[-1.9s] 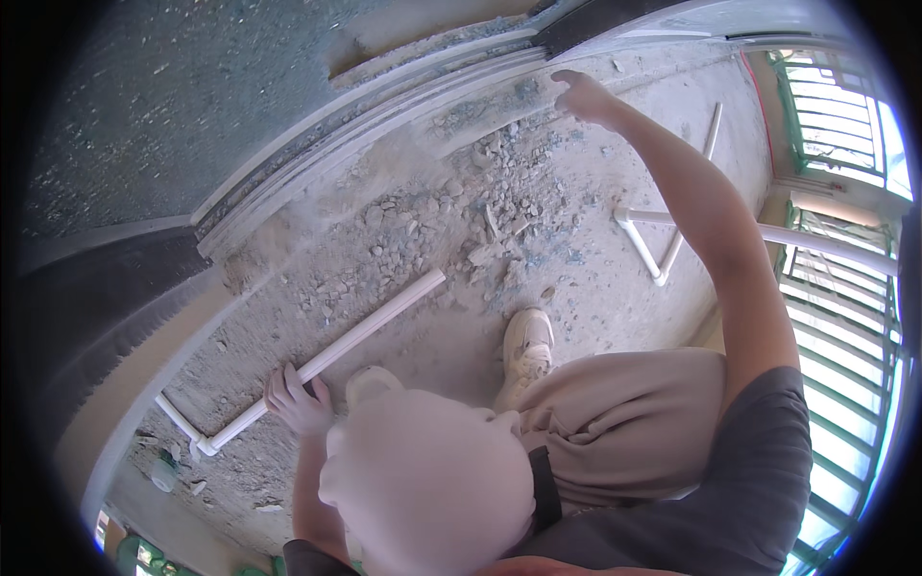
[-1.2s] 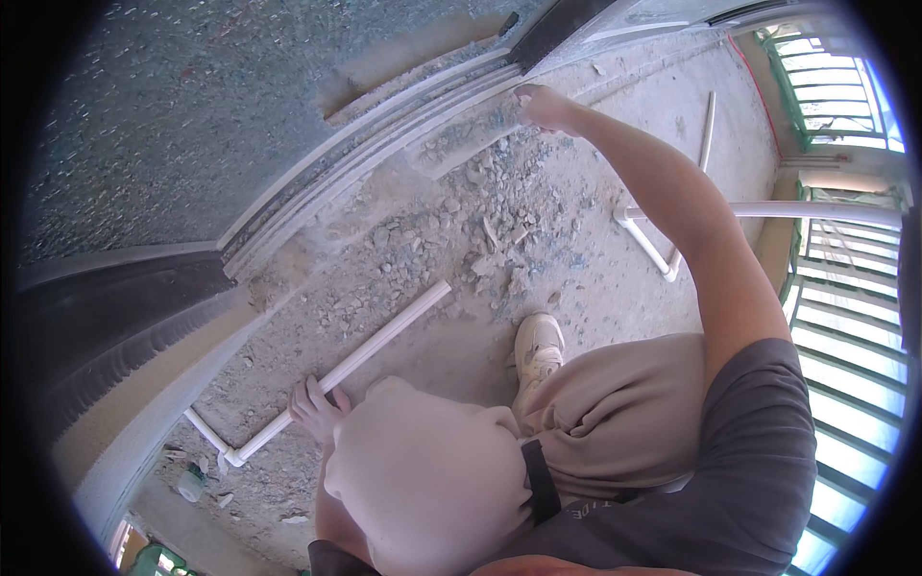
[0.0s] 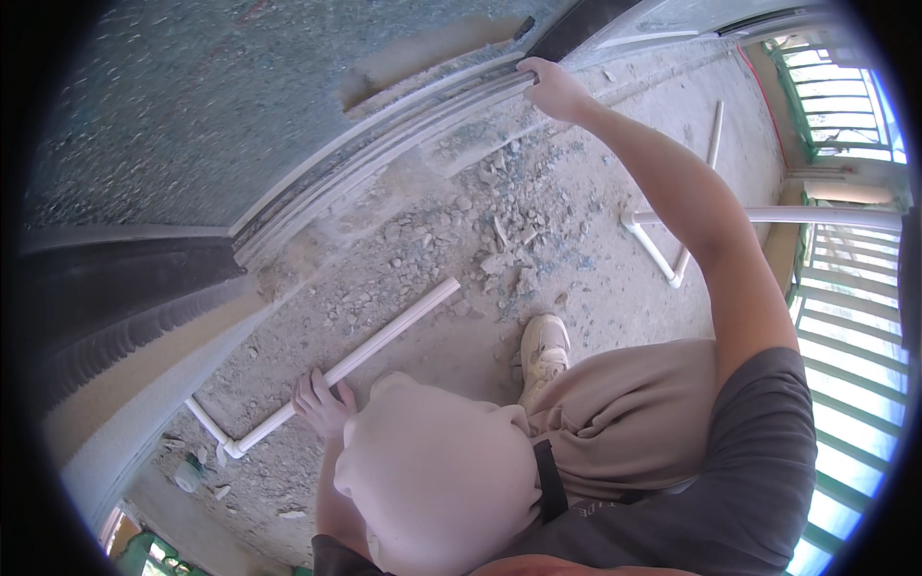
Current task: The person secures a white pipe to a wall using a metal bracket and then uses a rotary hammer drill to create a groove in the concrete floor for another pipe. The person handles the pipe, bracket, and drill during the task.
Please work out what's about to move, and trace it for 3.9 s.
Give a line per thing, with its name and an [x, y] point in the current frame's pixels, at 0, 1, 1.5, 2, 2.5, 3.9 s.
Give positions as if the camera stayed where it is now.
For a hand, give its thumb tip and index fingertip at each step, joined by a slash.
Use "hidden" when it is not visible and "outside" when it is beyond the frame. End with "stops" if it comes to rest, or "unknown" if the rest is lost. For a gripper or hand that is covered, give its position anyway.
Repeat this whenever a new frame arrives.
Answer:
right hand: [530, 91]/[521, 70] [470, 123]/[455, 93] [391, 174]/[364, 144] [403, 159]/[383, 129] [531, 87]/[531, 67] [400, 160]/[386, 129]

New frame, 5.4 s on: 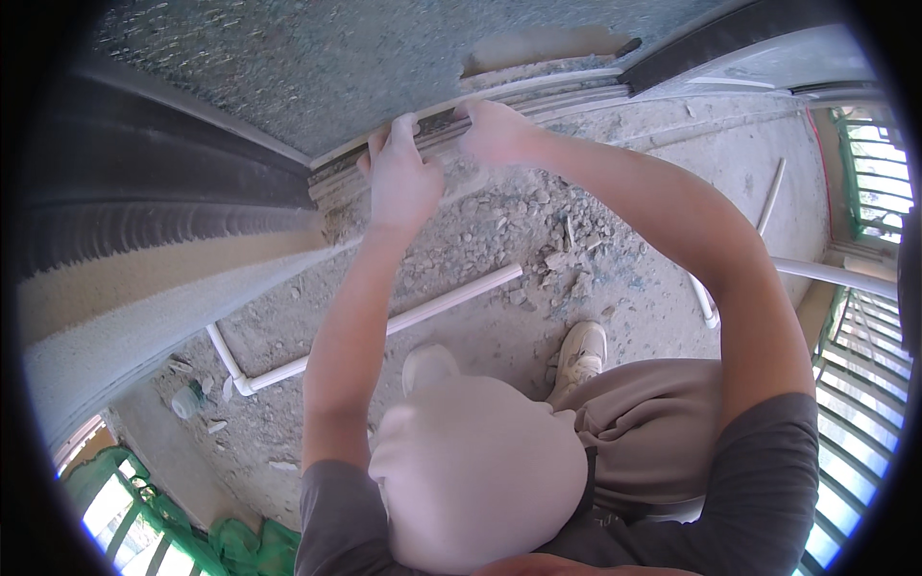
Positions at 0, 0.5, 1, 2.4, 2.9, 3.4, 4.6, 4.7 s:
left hand: [424, 159]/[411, 119] [440, 152]/[423, 113] [442, 150]/[421, 109] [419, 163]/[410, 125] [431, 162]/[426, 120] [424, 180]/[413, 133] [436, 150]/[415, 119] [437, 150]/[415, 119]
right hand: [468, 142]/[459, 120] [452, 156]/[441, 132] [457, 152]/[442, 132] [469, 145]/[456, 118] [459, 148]/[430, 123] [474, 156]/[455, 125] [448, 152]/[435, 129] [448, 152]/[435, 128]

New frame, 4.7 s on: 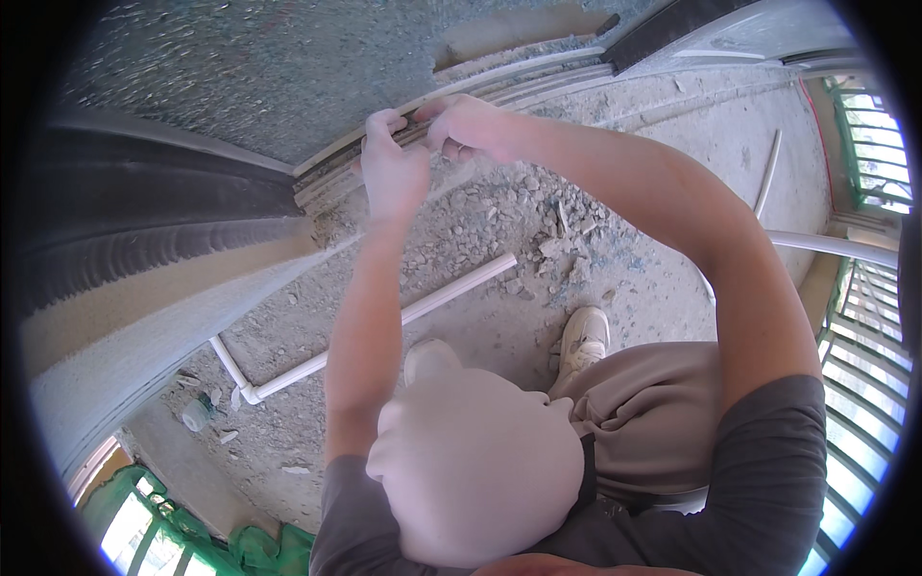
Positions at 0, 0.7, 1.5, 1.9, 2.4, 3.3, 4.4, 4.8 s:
left hand: [420, 145]/[395, 116] [398, 151]/[379, 120] [403, 150]/[385, 121] [404, 143]/[390, 116] [390, 156]/[378, 124] [403, 147]/[391, 114] stops

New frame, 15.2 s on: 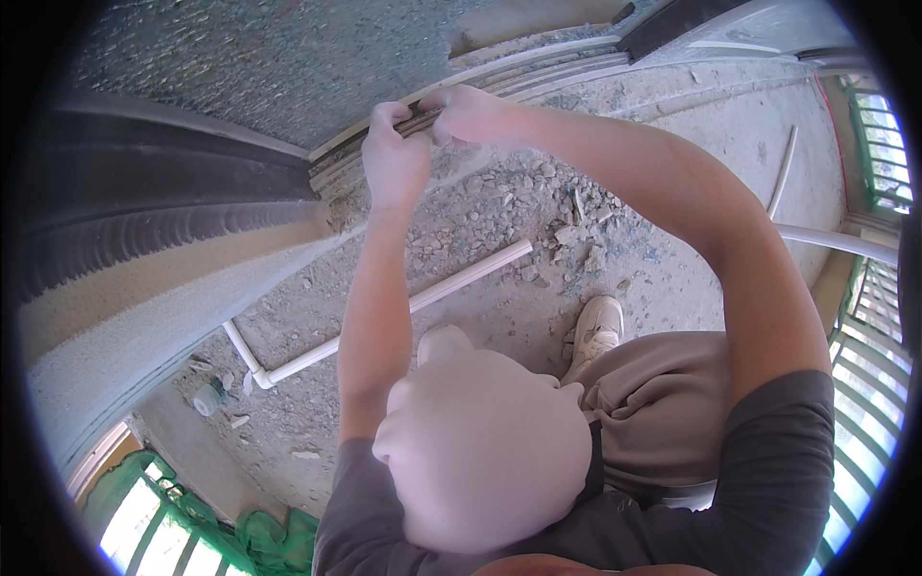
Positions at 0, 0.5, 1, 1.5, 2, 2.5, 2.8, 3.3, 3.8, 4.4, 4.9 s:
right hand: [438, 141]/[422, 117] [437, 142]/[424, 114] [437, 137]/[419, 128] [452, 128]/[432, 109] [444, 142]/[426, 122] [430, 135]/[422, 116] [425, 136]/[419, 118] [431, 144]/[421, 117] [427, 134]/[417, 118] [437, 145]/[419, 114] [430, 138]/[414, 118]

